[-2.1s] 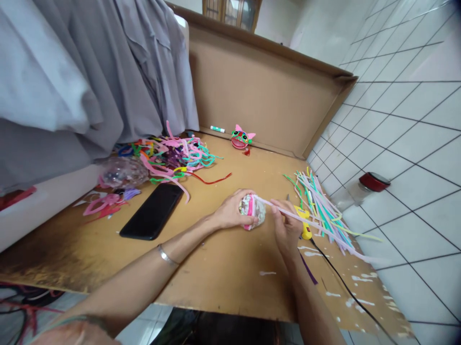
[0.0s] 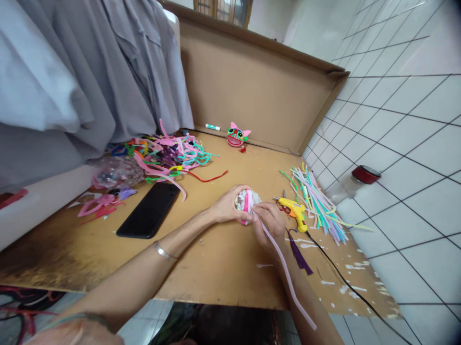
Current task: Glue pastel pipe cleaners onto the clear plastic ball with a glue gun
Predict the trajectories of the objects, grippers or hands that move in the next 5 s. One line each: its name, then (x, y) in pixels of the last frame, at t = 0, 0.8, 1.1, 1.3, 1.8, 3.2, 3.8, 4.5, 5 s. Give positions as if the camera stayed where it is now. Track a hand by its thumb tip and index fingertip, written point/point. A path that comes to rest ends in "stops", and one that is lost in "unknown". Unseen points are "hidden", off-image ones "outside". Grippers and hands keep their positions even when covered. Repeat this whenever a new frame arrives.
light pink pipe cleaner: (285, 264) (279, 267) (279, 267) (278, 267) (278, 267) (277, 266) (276, 266) (273, 262) (273, 263)

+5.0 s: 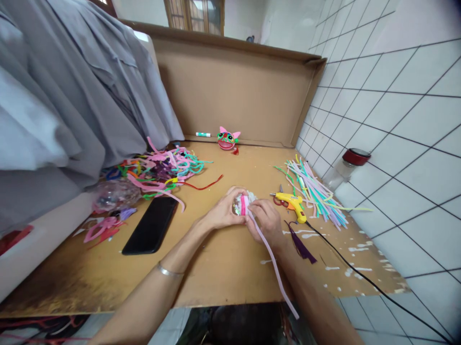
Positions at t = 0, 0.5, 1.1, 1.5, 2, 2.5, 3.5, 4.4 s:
clear plastic ball with pink stripes: (244, 205) (244, 205) (244, 207) (243, 207) (248, 215) stops
light pink pipe cleaner: (273, 257) (272, 258) (272, 258) (256, 253) (256, 274) (261, 275) (255, 274) (263, 272)
left hand: (248, 219)/(248, 197) (246, 219)/(245, 193) (247, 221)/(247, 197) (247, 222)/(247, 198) (250, 232)/(253, 206) (251, 235)/(254, 208) (250, 232)/(253, 205) (252, 232)/(254, 205)
right hand: (249, 216)/(245, 210) (248, 216)/(244, 211) (249, 216)/(245, 212) (261, 215)/(246, 209) (260, 203)/(249, 201) (264, 201)/(251, 202) (261, 203)/(249, 201) (260, 203)/(251, 201)

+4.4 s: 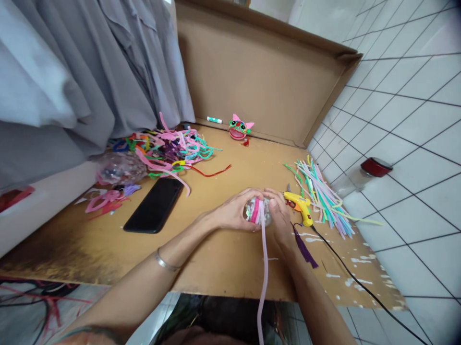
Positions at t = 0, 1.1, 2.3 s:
clear plastic ball with pink stripes: (257, 212) (256, 210) (254, 198)
light pink pipe cleaner: (266, 270) (264, 271) (274, 237)
left hand: (258, 229)/(264, 201) (257, 228)/(262, 200) (259, 205)/(252, 185)
right hand: (271, 200)/(260, 197) (269, 200)/(259, 197) (281, 200)/(282, 193)

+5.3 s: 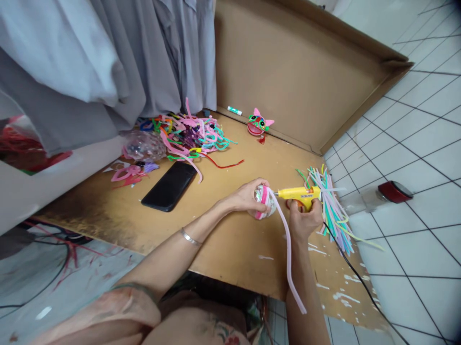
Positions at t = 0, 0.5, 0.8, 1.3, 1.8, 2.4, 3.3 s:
light pink pipe cleaner: (289, 247) (289, 247) (290, 246) (290, 246) (287, 248) (279, 248) (279, 249)

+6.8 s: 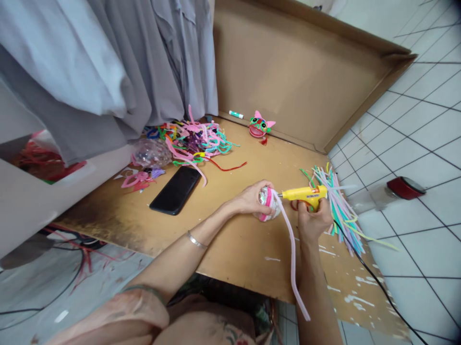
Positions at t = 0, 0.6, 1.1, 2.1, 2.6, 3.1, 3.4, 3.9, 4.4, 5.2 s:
light pink pipe cleaner: (293, 249) (293, 248) (293, 252) (293, 251) (293, 251) (286, 247) (289, 242) (288, 237) (288, 245) (300, 237)
yellow glue gun: (307, 195) (307, 195) (307, 195) (307, 194) (309, 195) (314, 196) (309, 200) (303, 201) (312, 206) (312, 206)
right hand: (303, 202)/(309, 205) (303, 201)/(309, 205) (302, 200)/(309, 204) (303, 201)/(308, 203) (303, 201)/(309, 206) (309, 200)/(315, 205) (305, 203)/(313, 206) (292, 203)/(302, 194) (281, 205)/(279, 199) (278, 206)/(274, 203)

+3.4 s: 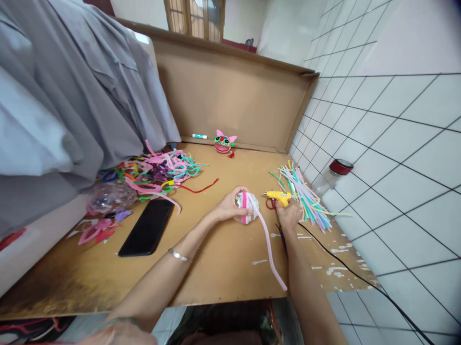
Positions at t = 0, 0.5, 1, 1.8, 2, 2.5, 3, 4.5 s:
light pink pipe cleaner: (268, 240) (267, 235) (266, 242) (275, 231) stops
left hand: (250, 214)/(247, 195) (247, 213)/(244, 196) (247, 214)/(244, 196) (247, 213)/(243, 195) (247, 213)/(243, 195) (248, 214)/(243, 195) (248, 214)/(242, 192) (248, 223)/(247, 193)
right hand: (278, 200)/(285, 201) (263, 204)/(269, 193) (252, 208)/(250, 204) (251, 210)/(247, 209) stops

